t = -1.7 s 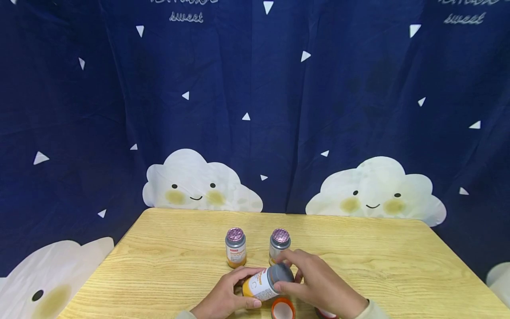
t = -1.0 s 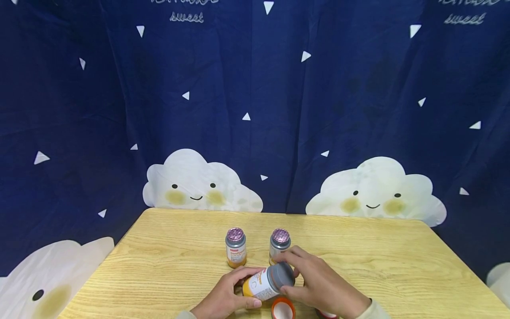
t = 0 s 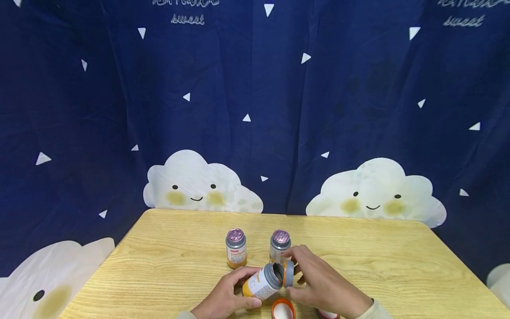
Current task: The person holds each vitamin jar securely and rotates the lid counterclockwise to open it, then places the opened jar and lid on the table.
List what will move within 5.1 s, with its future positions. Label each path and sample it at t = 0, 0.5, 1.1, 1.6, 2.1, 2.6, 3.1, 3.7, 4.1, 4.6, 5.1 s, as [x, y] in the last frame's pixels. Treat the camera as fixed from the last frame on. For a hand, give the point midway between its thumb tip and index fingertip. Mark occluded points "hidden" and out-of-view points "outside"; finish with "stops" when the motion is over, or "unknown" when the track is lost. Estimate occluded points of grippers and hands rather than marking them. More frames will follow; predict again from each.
gray vitamin jar with white and orange label: [261, 284] [261, 283] [260, 283] [259, 282] [255, 280] [215, 273] [193, 247] [198, 243] [196, 245] stops
gray jar lid with orange and white inside: [288, 273] [291, 272] [286, 264] [285, 269] [283, 269] [267, 286] [239, 300] [228, 306] stops
left hand: [264, 284] [263, 283] [262, 282] [262, 282] [257, 280] [220, 272] [198, 248] [202, 244] [200, 245] stops
right hand: [286, 273] [290, 273] [286, 266] [286, 271] [284, 273] [269, 287] [242, 302] [233, 307] stops

